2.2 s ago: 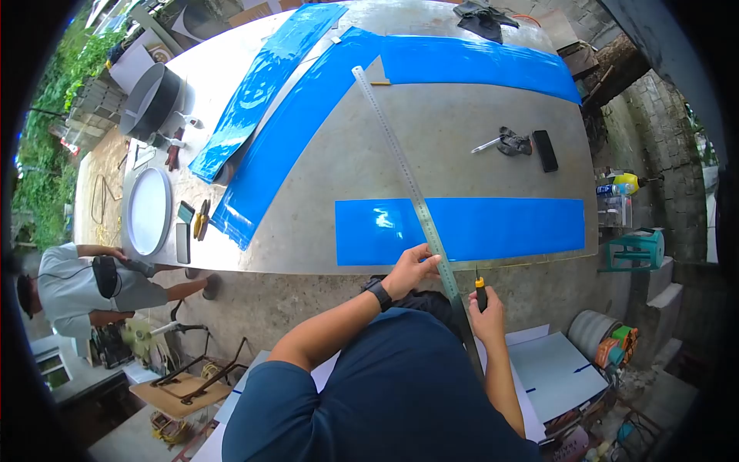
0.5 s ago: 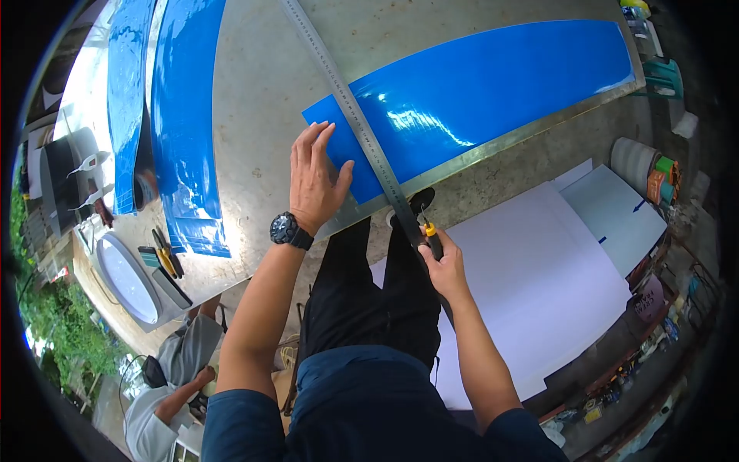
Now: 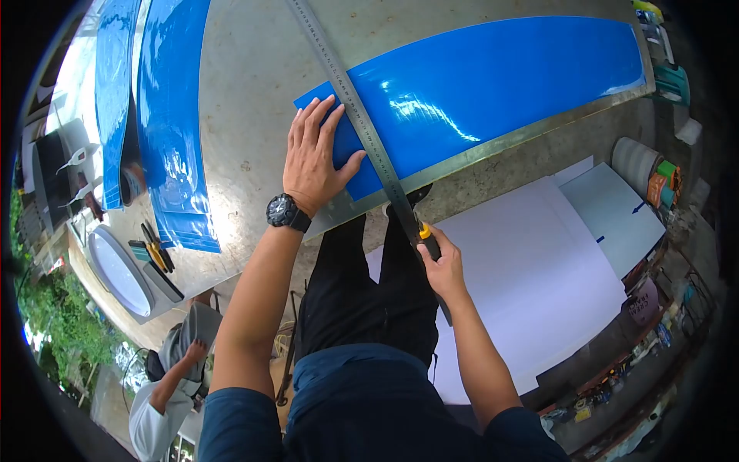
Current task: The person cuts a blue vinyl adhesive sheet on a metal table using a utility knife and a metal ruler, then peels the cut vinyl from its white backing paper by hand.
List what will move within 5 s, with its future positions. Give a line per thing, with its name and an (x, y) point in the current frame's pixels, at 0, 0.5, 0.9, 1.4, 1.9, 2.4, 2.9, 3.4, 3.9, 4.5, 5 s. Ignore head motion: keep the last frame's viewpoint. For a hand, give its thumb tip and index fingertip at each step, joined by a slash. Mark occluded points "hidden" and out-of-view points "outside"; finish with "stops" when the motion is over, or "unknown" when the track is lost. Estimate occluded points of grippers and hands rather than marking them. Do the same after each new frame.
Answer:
long metal ruler: (361, 124) (369, 118) (366, 113) (363, 110) (362, 108) (361, 108) (362, 111) (359, 110) (343, 117) stops
left hand: (360, 153)/(343, 105) (369, 158)/(353, 103) (377, 154)/(349, 92) unknown

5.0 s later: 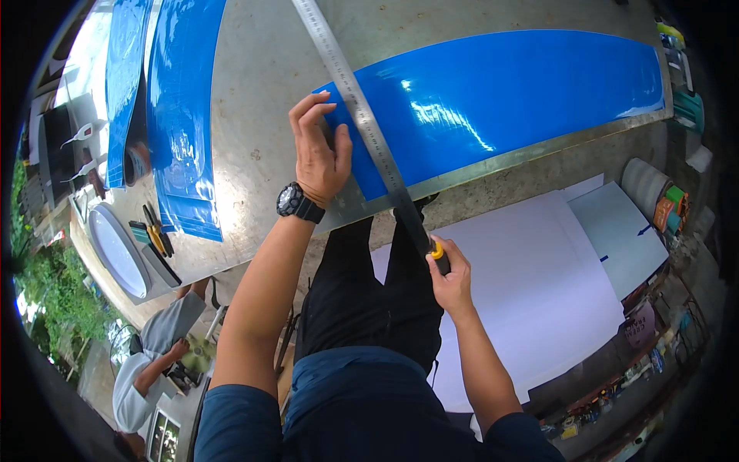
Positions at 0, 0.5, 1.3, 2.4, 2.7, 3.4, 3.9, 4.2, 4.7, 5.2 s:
long metal ruler: (363, 118) (321, 135) (396, 125) stops
yellow and black utility knife: (439, 255) (414, 265) (454, 241) stops
left hand: (339, 126)/(330, 104) (292, 127)/(291, 102) (400, 148)/(384, 86) (405, 157)/(383, 87) (404, 157)/(383, 86) (401, 155)/(382, 88) stops
right hand: (427, 256)/(430, 236) (412, 270)/(404, 243) (440, 243)/(444, 227) stops

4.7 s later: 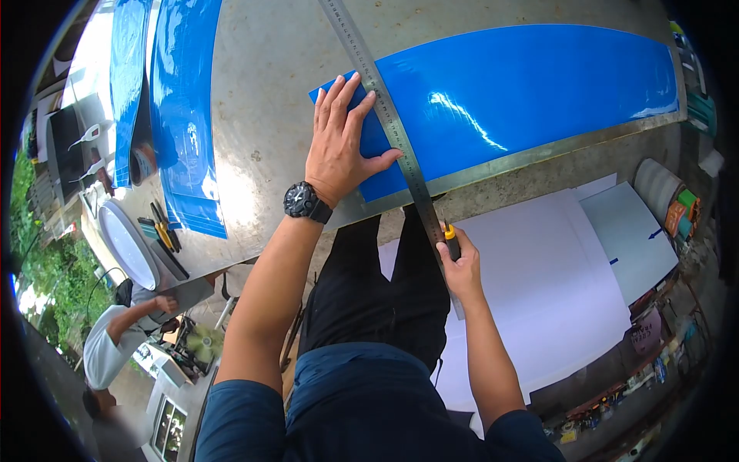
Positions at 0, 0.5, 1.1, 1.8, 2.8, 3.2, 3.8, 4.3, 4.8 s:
yellow and black utility knife: (451, 240) (451, 239) (451, 239) (451, 241) (453, 240) (452, 239) (453, 240) (451, 240) (430, 197)
right hand: (439, 243)/(443, 226) (439, 243)/(443, 226) (439, 242)/(443, 226) (439, 243)/(444, 226) (441, 242)/(445, 226) (439, 243)/(445, 226) (440, 243)/(445, 227) (438, 242)/(443, 224) (422, 204)/(429, 187)

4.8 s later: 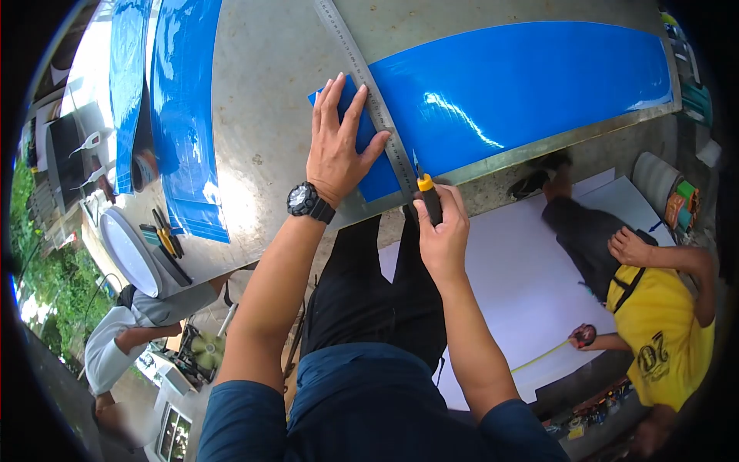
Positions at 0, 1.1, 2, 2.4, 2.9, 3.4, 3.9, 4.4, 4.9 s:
yellow and black utility knife: (428, 194) (450, 224) stops
right hand: (421, 201)/(427, 185) (440, 229)/(446, 222) (439, 228)/(447, 219) stops

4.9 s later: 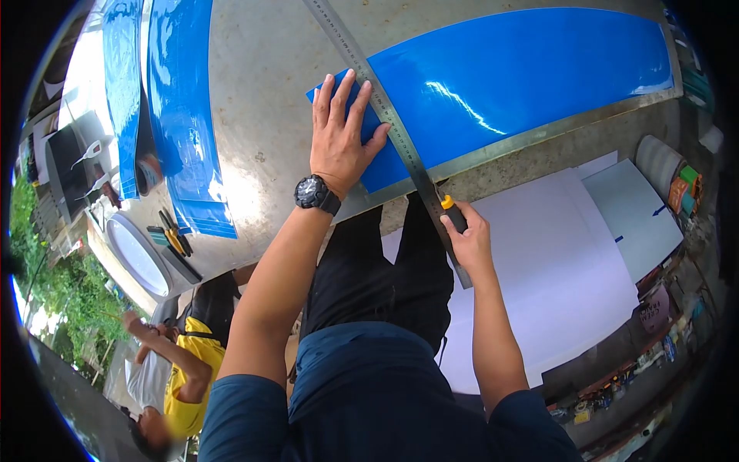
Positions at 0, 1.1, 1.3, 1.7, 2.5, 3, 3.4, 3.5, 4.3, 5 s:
yellow and black utility knife: (451, 211) (453, 212) (452, 212) (452, 211) (452, 211) (451, 211) (452, 210) (452, 210) (455, 208) (393, 108)
right hand: (442, 215)/(451, 204) (442, 215)/(451, 206) (442, 215)/(451, 205) (442, 216)/(451, 205) (441, 215)/(449, 205) (440, 215)/(450, 205) (441, 216)/(449, 206) (441, 216)/(449, 205) (447, 216)/(455, 198) (400, 137)/(398, 87)

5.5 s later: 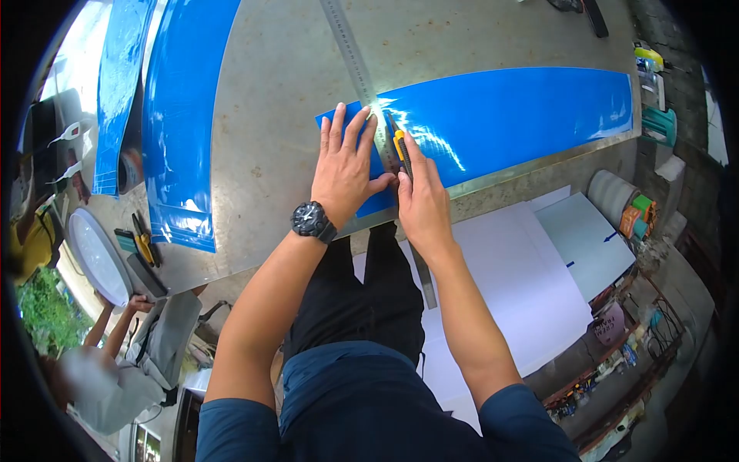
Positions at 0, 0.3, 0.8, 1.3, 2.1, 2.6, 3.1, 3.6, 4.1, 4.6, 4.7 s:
long metal ruler: (381, 129) (381, 130) (380, 129) (380, 134) (387, 154) stops
yellow and black utility knife: (402, 149) (404, 155) (399, 150) (396, 147) (415, 204) (415, 208) (418, 217) stops
right hand: (403, 176)/(411, 132) (405, 181)/(413, 138) (402, 177)/(408, 135) (403, 179)/(405, 137) (420, 237)/(423, 196) (421, 238)/(423, 198) (423, 246)/(425, 207) stops

